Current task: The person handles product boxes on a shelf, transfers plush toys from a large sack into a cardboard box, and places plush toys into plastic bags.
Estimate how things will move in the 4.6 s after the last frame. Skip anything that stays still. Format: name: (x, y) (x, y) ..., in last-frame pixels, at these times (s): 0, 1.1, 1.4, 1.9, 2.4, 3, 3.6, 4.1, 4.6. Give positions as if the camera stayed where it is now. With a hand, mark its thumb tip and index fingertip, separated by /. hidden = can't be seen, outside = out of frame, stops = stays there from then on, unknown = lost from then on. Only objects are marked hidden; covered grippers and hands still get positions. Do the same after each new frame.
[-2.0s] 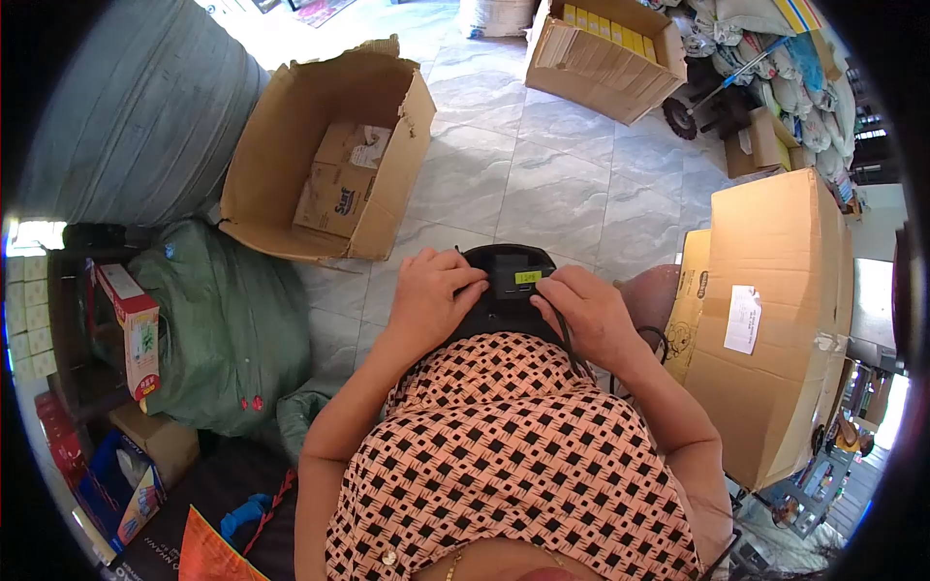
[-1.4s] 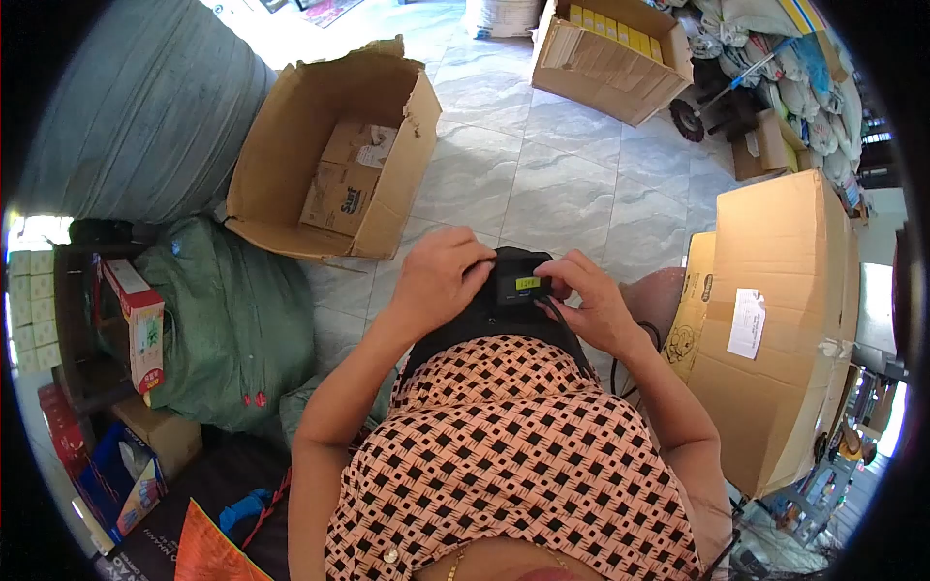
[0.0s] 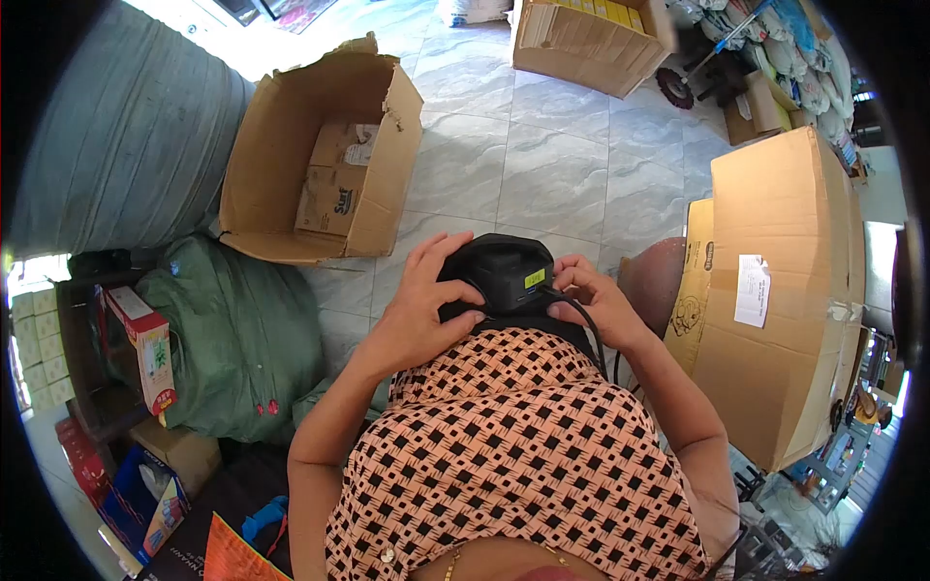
left hand: (478, 320)/(470, 305) (453, 291)/(447, 259) (498, 286)/(490, 228) (403, 215)/(406, 161) (385, 271)/(402, 236) (302, 284)/(319, 259) (329, 349)/(338, 348) (390, 348)/(394, 329) (386, 341)/(391, 326)
right hand: (553, 310)/(556, 300) (540, 309)/(534, 300) (557, 296)/(549, 287) (697, 259)/(683, 256) (597, 467)/(600, 452) (648, 419)/(650, 419) (610, 330)/(605, 332) (578, 275)/(569, 277) (562, 260)/(556, 253)

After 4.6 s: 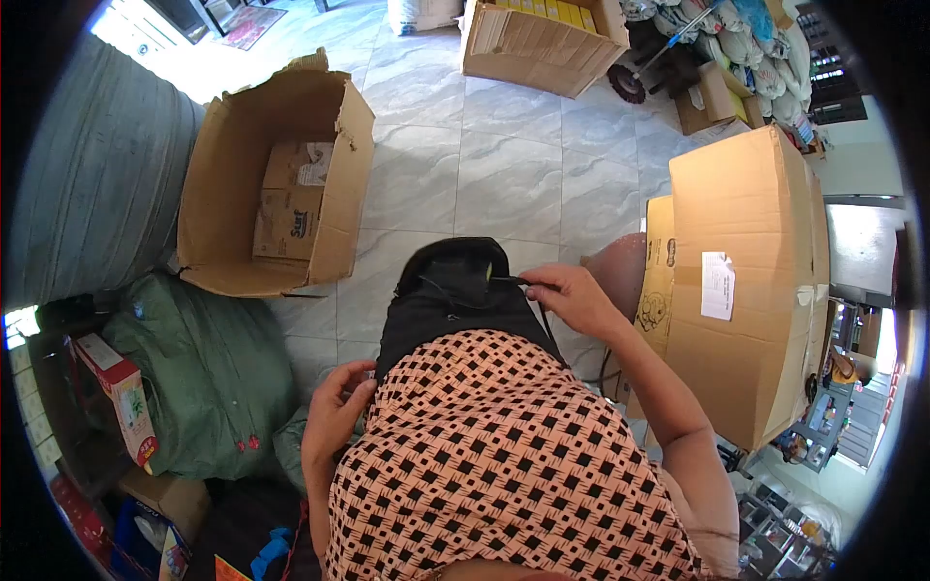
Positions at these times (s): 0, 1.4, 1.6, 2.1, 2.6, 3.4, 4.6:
left hand: (371, 385)/(372, 368) (349, 439)/(354, 442) (346, 444)/(352, 446) (367, 457)/(372, 459) (264, 403)/(261, 392) unknown
right hand: (535, 288)/(528, 279) (582, 434)/(576, 426) (588, 445)/(585, 441) (591, 396)/(587, 393) (564, 103)/(540, 79) unknown

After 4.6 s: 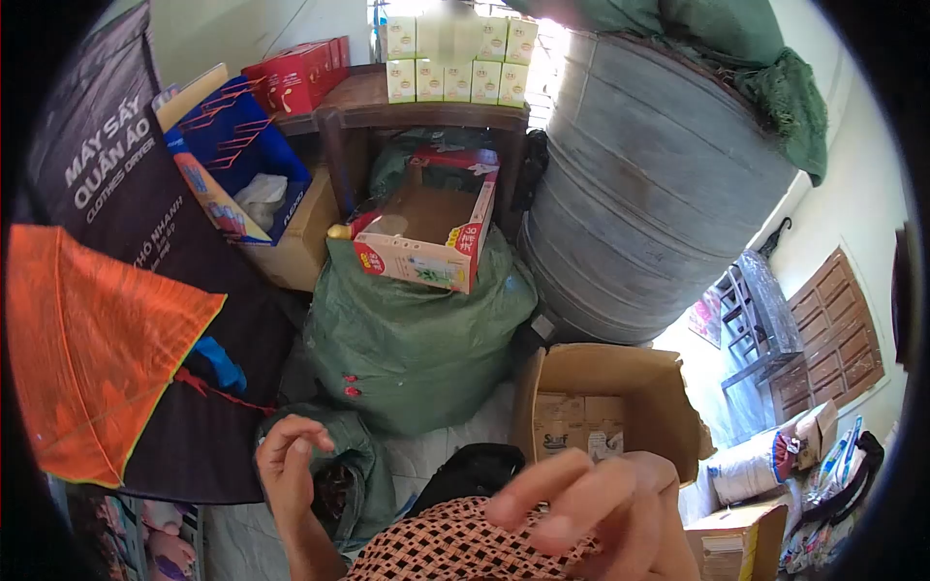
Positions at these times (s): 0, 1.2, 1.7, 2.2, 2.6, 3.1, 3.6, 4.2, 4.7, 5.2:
yellow Sunlight product box: (520, 41) (520, 41) (518, 41) (529, 47) (538, 188) (619, 344) outside outside (738, 549) (713, 522)
left hand: (307, 437)/(320, 430) (386, 227)/(391, 224) (375, 223)/(377, 223) (384, 208)/(388, 210) (424, 260)/(429, 263) (536, 351)/(545, 349) outside unknown
right hand: (505, 560)/outside (471, 115)/(475, 99) (506, 39)/(528, 20) (528, 56)/(550, 41) (544, 213)/(566, 175) (606, 384)/(644, 341) outside outside (730, 574)/(757, 553) (717, 542)/(734, 516)

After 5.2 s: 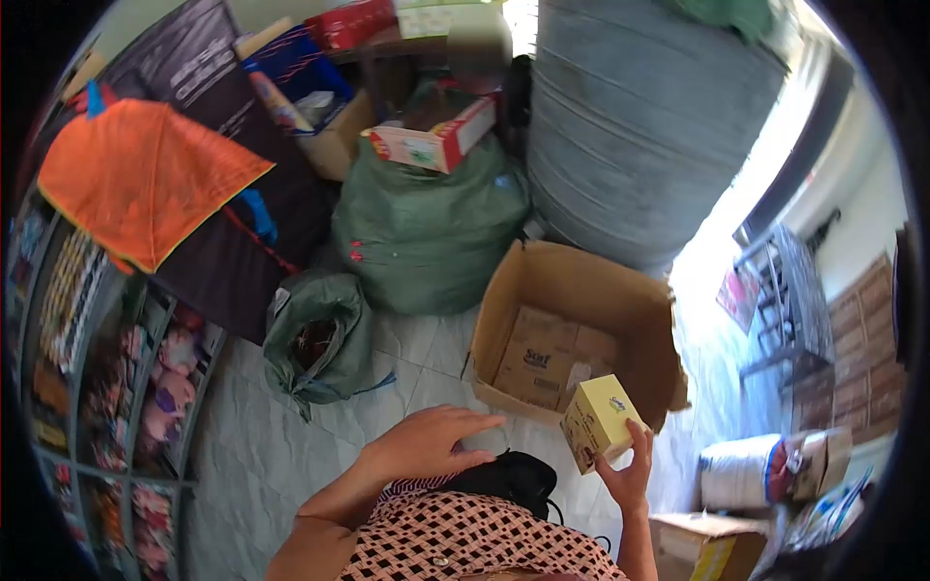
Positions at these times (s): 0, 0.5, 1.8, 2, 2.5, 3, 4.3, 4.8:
yellow Sunlight product box: (603, 421) (460, 158) (494, 6) outside outside stops
red and pink toy box with clear window: (430, 128) (430, 128) (430, 128) (430, 128) (430, 128) (430, 128) (402, 129) (364, 76)
left hand: (491, 460)/(502, 418) (297, 300)/(300, 285) (397, 52)/(402, 38) (443, 10)/outside (490, 5)/outside (443, 42)/(444, 28) (354, 184)/(344, 183) (315, 151)/(304, 147)
right hand: (604, 458)/(630, 422) (477, 189)/(492, 148) (491, 3)/outside outside outside outside (431, 140)/(442, 135) (409, 89)/(422, 73)

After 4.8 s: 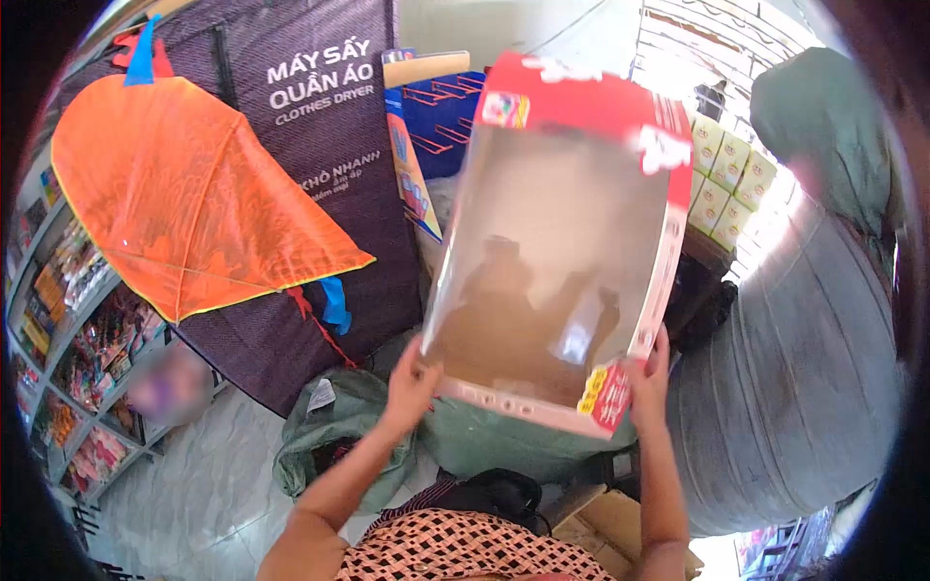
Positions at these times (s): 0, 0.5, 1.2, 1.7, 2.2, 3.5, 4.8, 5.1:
red and pink toy box with clear window: (557, 247) (482, 30) (484, 36) (516, 46) hidden hidden hidden (600, 98)
large green woven sack: (509, 443) (509, 443) (509, 443) (509, 443) (509, 443) (508, 388) (513, 400) (513, 400)
red plush toy with yellow tip in plastic wrap: hidden (613, 334) (613, 334) (613, 334) (613, 334) (613, 334) (601, 361) (624, 333)
left hand: (437, 367)/(422, 337) (406, 38)/(387, 37) (523, 25)/(521, 46) (568, 60)/(532, 64) (551, 82)/(551, 81) (427, 418)/(432, 412) (588, 351)/(580, 351) (590, 329)/(596, 318)
right hand: (625, 361)/(649, 328) (631, 79)/(618, 77) (559, 22)/(568, 44) (559, 50)/(562, 53) (564, 94)/(575, 85) (526, 489)/(536, 494) (524, 506)/(539, 498) (596, 492)/(611, 484)

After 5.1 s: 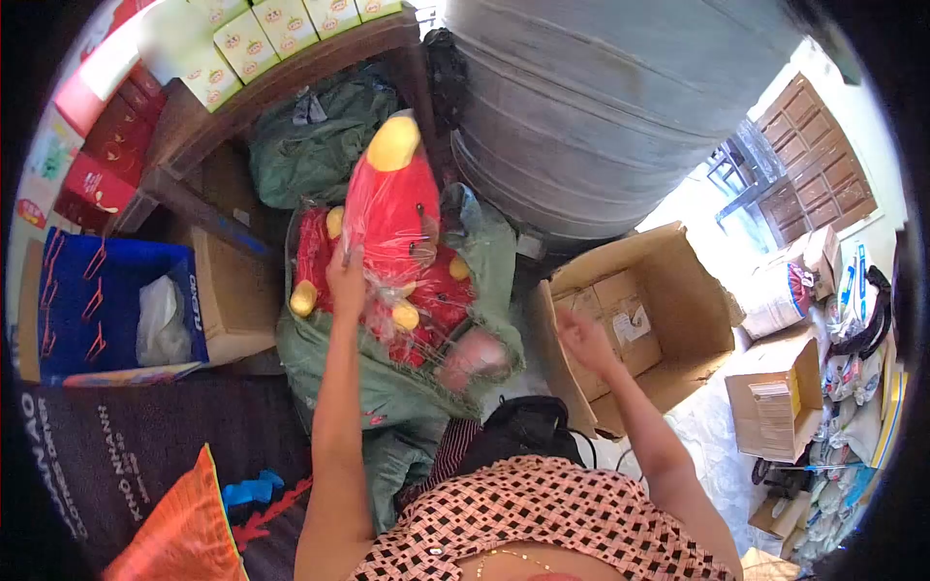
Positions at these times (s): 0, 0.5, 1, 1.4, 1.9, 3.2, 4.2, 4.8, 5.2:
large green woven sack: (395, 334) (395, 334) (395, 334) (395, 334) (395, 334) (375, 326) (472, 375) stops
red plush toy with yellow tip in plastic wrap: (392, 203) (642, 253) (790, 270) (715, 309) (631, 308) (631, 308) (631, 308) hidden hidden
red plush toy with yellow tip in plastic wrap: (311, 259) (311, 259) (311, 259) (311, 259) (311, 259) (319, 258) (710, 289) (707, 327) (671, 317)
left hand: (362, 247)/(354, 230) (673, 294)/(668, 251) (712, 361)/(707, 359) (574, 367)/(575, 361) (458, 426)/(452, 416) (349, 366)/(329, 357) (631, 290)/(661, 281) (681, 284)/(673, 286) (577, 271)/(557, 264)
right hand: (562, 332)/(561, 309) (739, 318)/(741, 272) (844, 345)/(846, 329) (773, 336)/(771, 332) (727, 296)/(731, 291) (323, 253)/(324, 252) (767, 290)/(753, 266) (740, 340)/(730, 327) (710, 296)/(704, 298)

